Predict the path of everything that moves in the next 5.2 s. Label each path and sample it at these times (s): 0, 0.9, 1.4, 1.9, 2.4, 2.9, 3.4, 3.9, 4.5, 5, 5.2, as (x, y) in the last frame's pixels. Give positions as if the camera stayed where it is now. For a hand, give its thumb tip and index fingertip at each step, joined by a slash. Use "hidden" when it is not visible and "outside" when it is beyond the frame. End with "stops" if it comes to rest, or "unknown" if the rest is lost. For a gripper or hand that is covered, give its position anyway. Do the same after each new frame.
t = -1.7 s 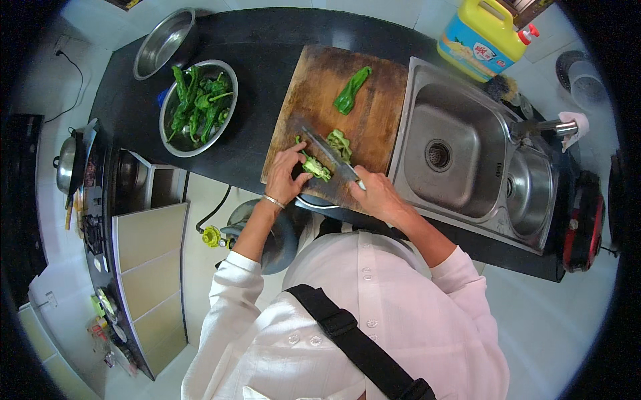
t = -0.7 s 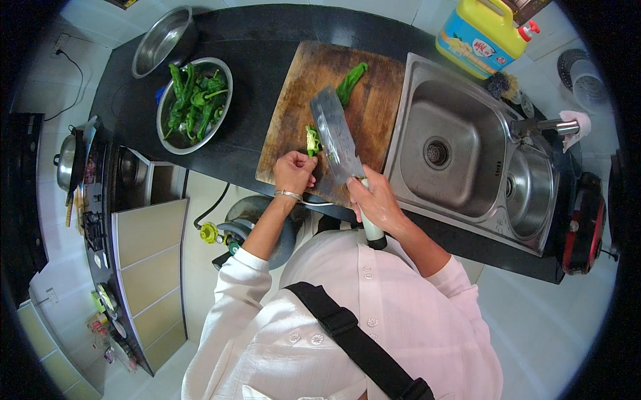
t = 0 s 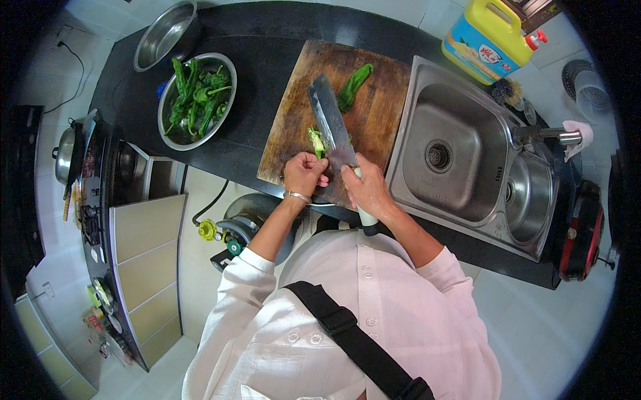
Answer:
cleaver with pale handle: (335, 134) (341, 138) (336, 132) (328, 126) (337, 121) (327, 119) (332, 121) (338, 125) (394, 129) (390, 133) (389, 135)
pepper stem with seed core: (317, 143) (318, 142) (316, 140) (316, 139) (317, 138) (316, 137) (315, 138) (317, 145) (335, 144) (300, 134) (297, 130)
left hand: (326, 160)/(320, 163) (320, 159)/(319, 169) (320, 157)/(318, 167) (322, 156)/(320, 167) (321, 154)/(324, 162) (323, 153)/(326, 161) (324, 152)/(326, 155) (315, 161)/(323, 167) (330, 163)/(334, 169) (299, 154)/(293, 153) (298, 151)/(291, 150)
right hand: (343, 168)/(345, 170) (348, 168)/(346, 167) (340, 166)/(340, 166) (333, 164)/(339, 159) (337, 159)/(341, 158) (333, 158)/(338, 154) (337, 155)/(339, 154) (344, 161)/(348, 159) (390, 168)/(388, 167) (389, 173)/(389, 173) (388, 175)/(389, 174)

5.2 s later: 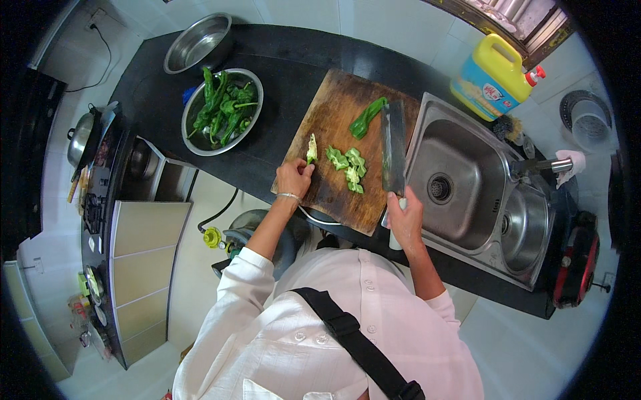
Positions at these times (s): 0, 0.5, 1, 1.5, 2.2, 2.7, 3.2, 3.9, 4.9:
cleaver with pale handle: (394, 158) (404, 168) (458, 180) (469, 206) (494, 216) (487, 206) (409, 186) (400, 189) (392, 186)
pepper stem with seed core: (311, 150) (323, 121) (406, 133) (358, 97) (431, 206) hidden hidden hidden (414, 206)
left hand: (310, 169)/(304, 167) (315, 140)/(310, 136) (389, 142)/(386, 137) (350, 109)/(344, 107) (423, 196)/(425, 194) (427, 198)/(433, 195) (326, 172)/(319, 160) (359, 198)/(353, 187) (351, 170)/(333, 146)
right hand: (391, 193)/(392, 193) (398, 202)/(398, 203) (441, 207)/(439, 208) (454, 226)/(451, 231) (475, 236)/(473, 235) (473, 229)/(469, 230) (421, 222)/(425, 220) (407, 225)/(410, 221) (401, 221)/(405, 218)

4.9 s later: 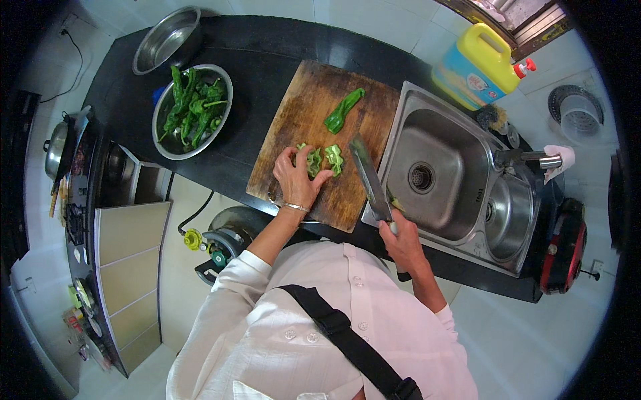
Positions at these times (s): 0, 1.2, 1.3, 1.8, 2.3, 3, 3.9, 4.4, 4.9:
cleaver with pale handle: (373, 187) (344, 181) (343, 180) (327, 162) (334, 138) (338, 198) (344, 126) (323, 162) (323, 176)
short green pepper section: (344, 110) (344, 110) (344, 110) (344, 110) (344, 110) (351, 107) (309, 153) (310, 164) (310, 163)
chopped green pepper pieces: (320, 160) (323, 164) (323, 162) (317, 158) (321, 158) (325, 152) (344, 114) (339, 118) (339, 118)
left hand: (328, 171)/(308, 147) (324, 180)/(307, 158) (324, 179)/(306, 156) (319, 170)/(304, 152) (328, 169)/(313, 147) (354, 112)/(350, 92) (296, 151)/(303, 140) (306, 174)/(307, 165) (299, 173)/(306, 167)
right hand: (382, 224)/(387, 220) (365, 207)/(372, 201) (363, 204)/(371, 199) (350, 184)/(357, 183) (354, 169)/(359, 167) (365, 216)/(370, 211) (369, 149)/(373, 146) (349, 195)/(359, 193) (354, 205)/(363, 201)

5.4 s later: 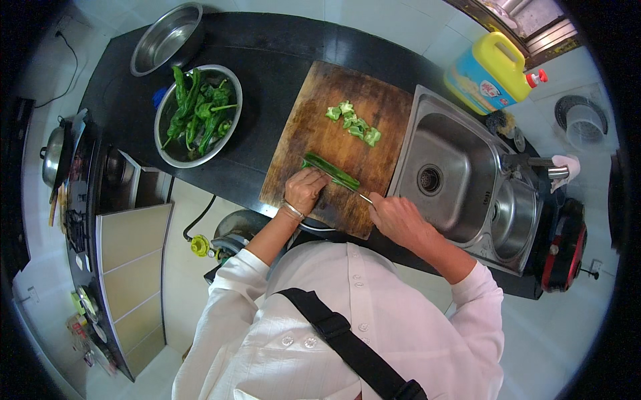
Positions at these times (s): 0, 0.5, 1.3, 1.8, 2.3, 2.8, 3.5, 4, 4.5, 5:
cleaver with pale handle: (340, 183) (338, 180) (335, 179) (380, 169) (380, 208) (367, 185) (337, 149) (353, 174) (341, 156) (335, 179)
left hand: (321, 183)/(327, 179) (321, 183)/(327, 180) (323, 190)/(332, 185) (325, 189)/(322, 181) (337, 176)/(323, 162) (330, 185)/(327, 171) (327, 176)/(325, 168) (327, 169)/(326, 162) (331, 175)/(323, 160) (321, 181)/(318, 173)
right hand: (376, 206)/(381, 208) (370, 203)/(375, 201) (368, 198)/(365, 195) (403, 207)/(407, 203) (402, 237)/(406, 233) (388, 217)/(393, 215) (361, 183)/(365, 180) (376, 206)/(381, 205) (363, 189)/(369, 189) (360, 210)/(365, 209)

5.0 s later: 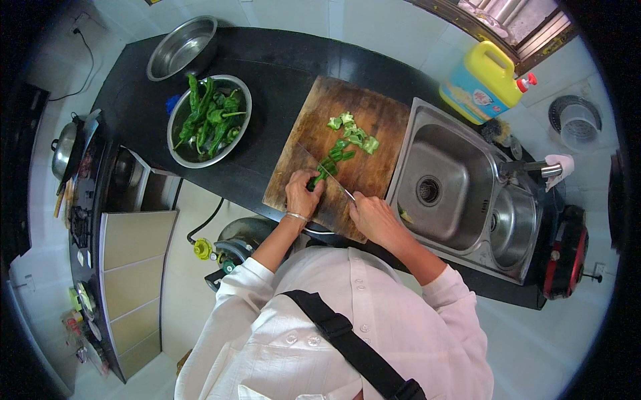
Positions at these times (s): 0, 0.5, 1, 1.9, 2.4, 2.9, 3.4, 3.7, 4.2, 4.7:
cleaver with pale handle: (332, 177) (330, 180) (317, 176) (327, 194) (315, 176) (335, 186) (351, 133) (342, 150) (341, 151) (349, 150)
short green pepper section: (320, 175) (317, 180) (313, 184) (315, 194) (316, 194) hidden hidden hidden hidden hidden
chopped green pepper pieces: (354, 133) (354, 133) (354, 133) (354, 133) (354, 133) (354, 133) (355, 115) (354, 123) stops
long green pepper: hidden hidden hidden hidden hidden hidden hidden hidden (205, 103) (240, 134)
left hand: (320, 181)/(316, 174) (319, 189)/(309, 177) (317, 190)/(314, 181) (304, 194)/(309, 191) (306, 193)/(312, 187) (247, 175)/(244, 163) (225, 170)/(225, 156) (203, 146)/(200, 133) (213, 103)/(202, 107) (233, 154)/(243, 129)
right hand: (354, 206)/(359, 206) (355, 210)/(362, 211) (342, 203)/(347, 203) (355, 216)/(362, 217) (337, 199)/(344, 199) (361, 207)/(364, 203) (375, 156)/(378, 152) (365, 177)/(371, 174) (361, 181)/(370, 179) (368, 181)/(374, 178)

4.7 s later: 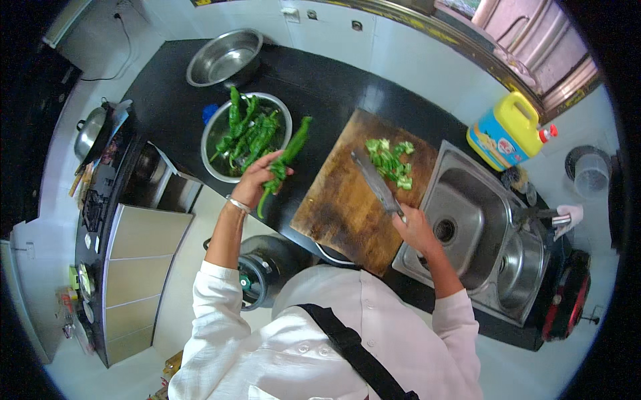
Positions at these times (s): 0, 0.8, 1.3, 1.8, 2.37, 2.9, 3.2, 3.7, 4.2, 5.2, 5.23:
cleaver with pale handle: (381, 189) (382, 222) (371, 229) (357, 214) (370, 215) (366, 234) (360, 232) (357, 227) (363, 216) (364, 233) (364, 233)
long green pepper: (284, 162) (367, 214) (369, 211) (369, 212) (341, 217) (346, 220) (345, 217) (347, 219) stops
left hand: (276, 181)/(287, 157) (351, 222)/(348, 209) (354, 220)/(350, 210) (355, 224)/(350, 213) (343, 232)/(349, 222) (348, 230)/(347, 221) (347, 228)/(345, 220) stops
right hand: (395, 219)/(400, 217) (394, 256)/(399, 256) (384, 261)/(390, 261) (371, 244)/(375, 245) (383, 244)/(388, 244) (381, 262)/(388, 261) (376, 260)/(382, 259) (373, 253)/(375, 252) (375, 244)/(381, 243) (383, 261)/(387, 259) (382, 260)/(387, 258)

